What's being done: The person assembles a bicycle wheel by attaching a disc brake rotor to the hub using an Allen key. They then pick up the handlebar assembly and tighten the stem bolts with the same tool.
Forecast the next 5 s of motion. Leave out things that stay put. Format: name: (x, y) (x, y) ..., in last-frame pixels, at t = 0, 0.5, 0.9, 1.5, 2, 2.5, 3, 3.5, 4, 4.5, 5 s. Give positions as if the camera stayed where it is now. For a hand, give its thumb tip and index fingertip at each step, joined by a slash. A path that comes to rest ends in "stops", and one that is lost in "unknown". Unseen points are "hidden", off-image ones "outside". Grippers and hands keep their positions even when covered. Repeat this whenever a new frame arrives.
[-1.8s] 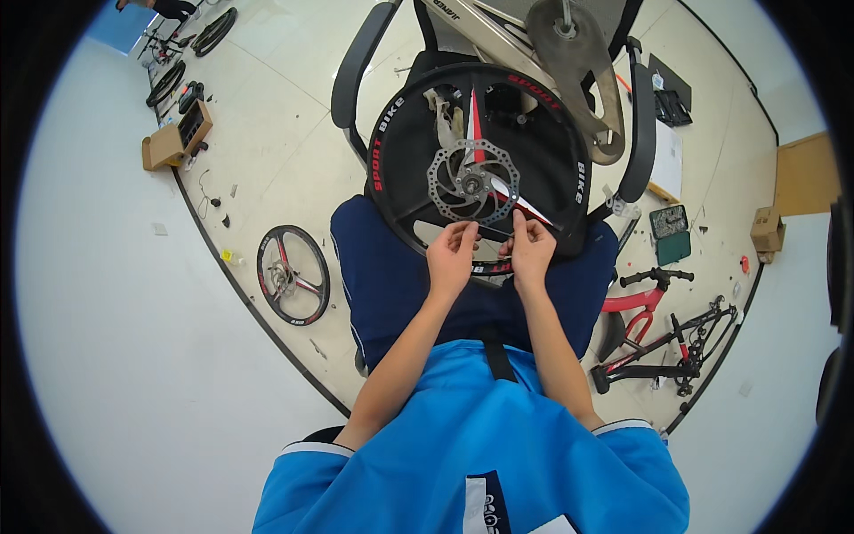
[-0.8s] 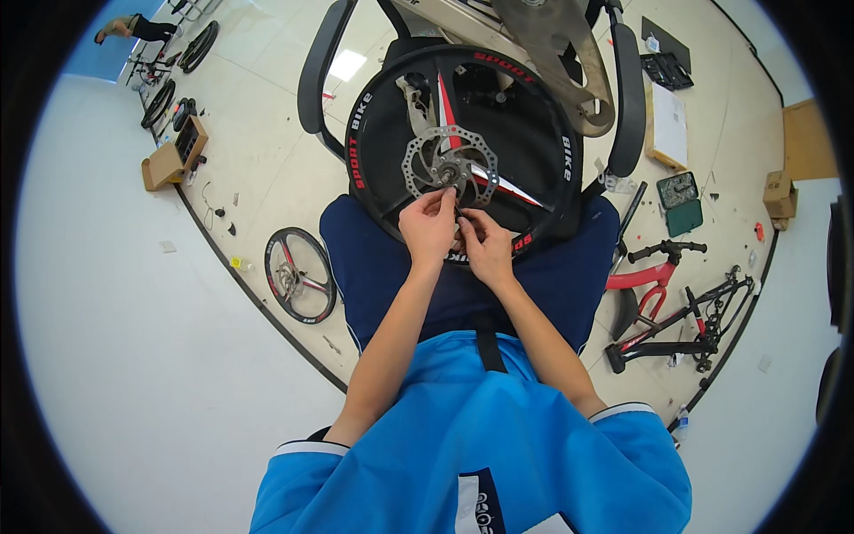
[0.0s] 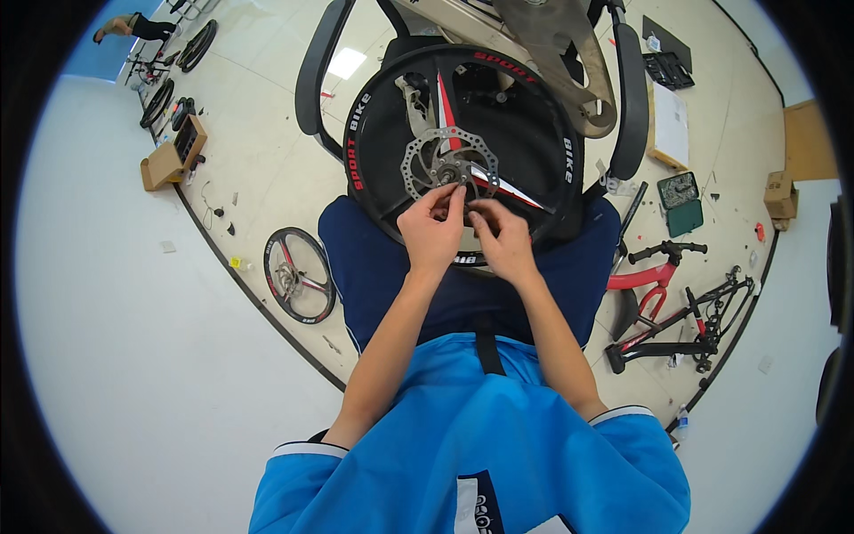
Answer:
small black Allen key: (471, 195) (452, 141) (442, 142) (439, 143) (459, 144) (429, 138) (430, 136) (433, 139) (435, 146) (440, 135) (475, 156)
left hand: (460, 190)/(455, 186) (436, 156)/(435, 145) (437, 162)/(436, 155) (442, 165)/(439, 159) (447, 163)/(447, 155) (434, 160)/(430, 156) (435, 154)/(433, 154) (439, 158)/(434, 160) (446, 156)/(438, 164) (447, 160)/(437, 161) (447, 170)/(440, 165)
right hand: (473, 216)/(474, 209) (469, 134)/(470, 125) (449, 131)/(448, 122) (439, 132)/(435, 125) (469, 132)/(471, 122) (418, 121)/(428, 118) (418, 124)/(424, 114) (418, 126)/(420, 117) (403, 134)/(391, 116) (433, 117)/(438, 99) (495, 159)/(502, 150)

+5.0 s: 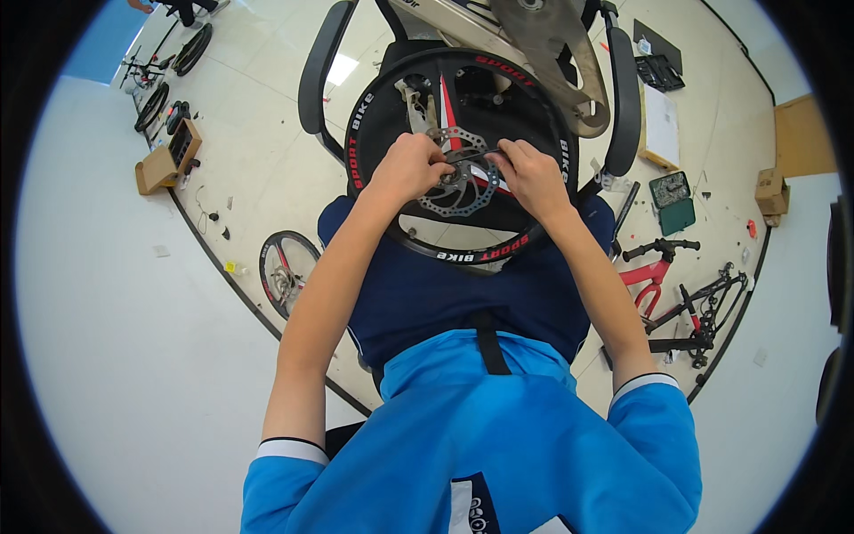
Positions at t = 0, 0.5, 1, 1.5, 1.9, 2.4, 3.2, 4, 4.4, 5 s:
small black Allen key: (474, 155) (479, 157) (485, 149) (469, 142) (480, 174) (477, 192) (482, 202) (472, 206) (477, 203) (490, 209)
left hand: (447, 169)/(440, 164) (455, 159)/(450, 153) (463, 169)/(460, 165) (467, 169)/(460, 168) (462, 173)/(461, 170) (463, 172)/(462, 169) (436, 154)/(418, 147) (435, 156)/(420, 162) stops
right hand: (494, 158)/(501, 148) (501, 163)/(510, 157) (501, 140)/(504, 126) (485, 128)/(481, 109) (509, 191)/(518, 188) (480, 212)/(489, 223) (468, 227)/(481, 229) (468, 214)/(473, 232) (487, 205)/(481, 234) (517, 195)/(505, 225)

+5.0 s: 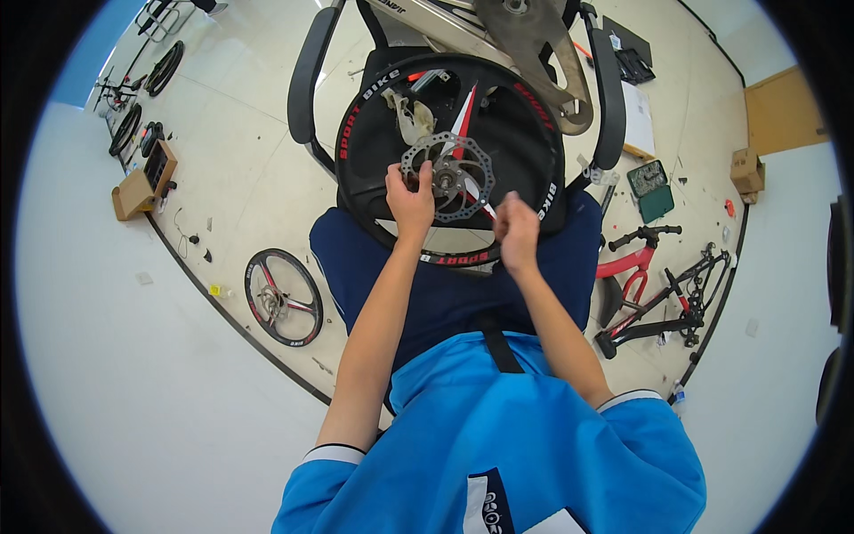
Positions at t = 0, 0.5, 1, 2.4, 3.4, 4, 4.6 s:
black three-spoke wheel with disc rotor: (450, 168) (446, 167) (448, 168) (196, 335) (267, 342) (274, 334) (303, 322)
small black Allen key: (490, 211) (507, 179) (498, 167) stops
red bike frame with black handlebar: (627, 263) (627, 263) (627, 263) (627, 263) (596, 269) (606, 269) (664, 277)
left hand: (429, 163)/(413, 170) (390, 169)/(388, 166) (351, 170)/(333, 173) (132, 366)/(139, 395) (254, 347)/(241, 370) (270, 334)/(257, 354) (308, 323)/(298, 335)
right hand: (510, 196)/(499, 226) (514, 186)/(522, 173) (545, 185)/(563, 180) (414, 251)/(410, 240) (607, 237)/(602, 252) (615, 251)/(610, 266) (674, 303)/(668, 317)

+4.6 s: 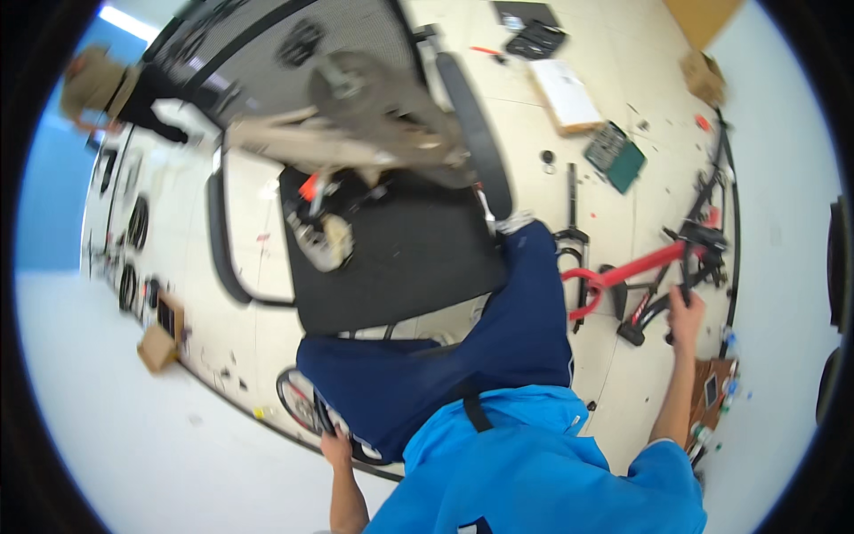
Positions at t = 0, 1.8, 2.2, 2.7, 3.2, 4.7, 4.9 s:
black three-spoke wheel with disc rotor: (334, 425) (375, 399) (359, 406) (341, 441) stops
small black Allen key: (411, 258) (411, 258) (411, 258) hidden hidden (373, 194) (288, 176)
red bike frame with black handlebar: (647, 263) (342, 114) (302, 147) (214, 218) (196, 491) (199, 468) (196, 473)
left hand: (338, 424)/(334, 435) (335, 411)/(332, 418) (315, 405)/(311, 405) (249, 348)/(239, 340) (233, 310)/(165, 297) (219, 341)/(183, 346) (217, 333)/(181, 341)

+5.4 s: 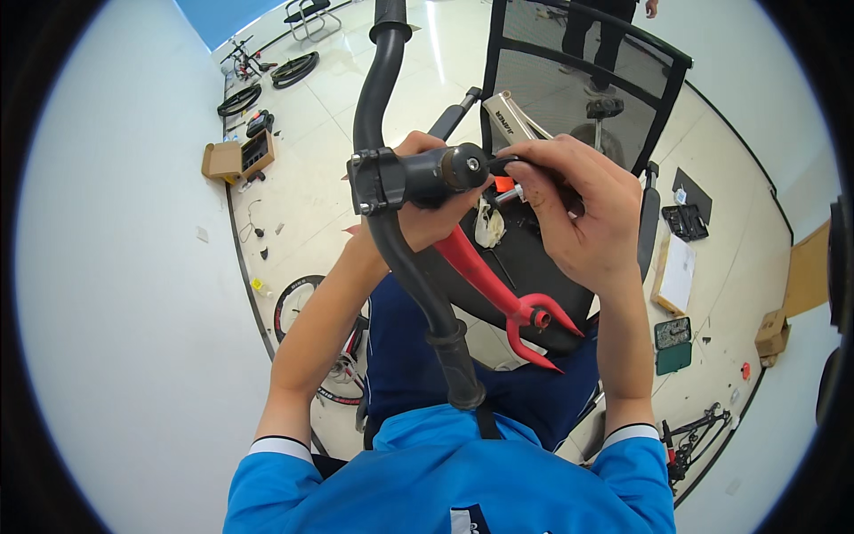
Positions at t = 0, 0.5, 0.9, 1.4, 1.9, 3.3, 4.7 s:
small black Allen key: (504, 160) (493, 170) (538, 251) hidden hidden hidden hidden
long black Allen key: (503, 267) (503, 267) (503, 267) (499, 254) (500, 181) (468, 187) (539, 171)
red bike frame with black handlebar: (458, 250) (459, 256) (454, 267) (460, 272) (458, 265) (446, 261) (446, 272)
left hand: (479, 183)/(458, 159) (487, 194)/(467, 163) (461, 218)/(433, 192) (466, 220)/(441, 192) (490, 217)/(468, 144) (482, 215)/(456, 174) (490, 224)/(456, 188)
right hand: (514, 175)/(512, 159) (504, 184)/(493, 160) (537, 255)/(537, 248) (498, 264)/(501, 253) (524, 192)/(528, 167) (483, 210)/(486, 202) (578, 215)/(560, 221)

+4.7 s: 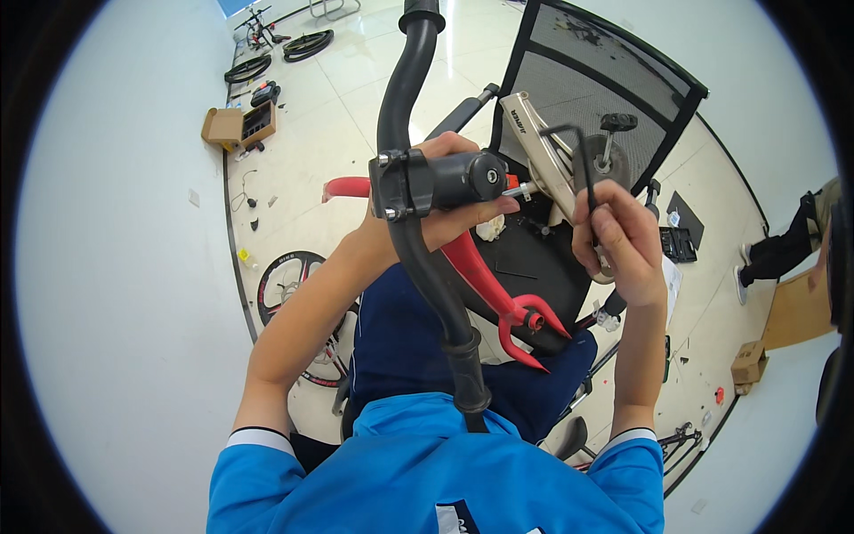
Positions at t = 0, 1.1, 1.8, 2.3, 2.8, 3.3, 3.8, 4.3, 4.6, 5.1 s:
long black Allen key: (584, 163) (541, 166) hidden hidden hidden (654, 217) (653, 216) (620, 199) (598, 209) (605, 226)
red bike frame with black handlebar: (462, 254) (466, 255) (540, 306) (530, 269) (527, 227) (499, 198) (490, 216) (473, 210) (462, 209) (466, 219)
left hand: (510, 211)/(481, 173) (515, 210)/(488, 171) (500, 229)/(481, 177) (597, 241)/(620, 177) (475, 210)/(458, 156) (470, 206)/(449, 158) (441, 191)/(445, 159) (428, 183)/(430, 156) (431, 174)/(427, 153) (430, 181)/(435, 163)
right hand: (595, 213)/(576, 217) (597, 166)/(572, 153) (453, 263)/(468, 156) (604, 216)/(644, 154) (600, 244)/(638, 168) (652, 236)/(662, 180) (621, 214)/(645, 218) (606, 204)/(601, 206) (588, 215)/(586, 223) (605, 224)/(631, 244)

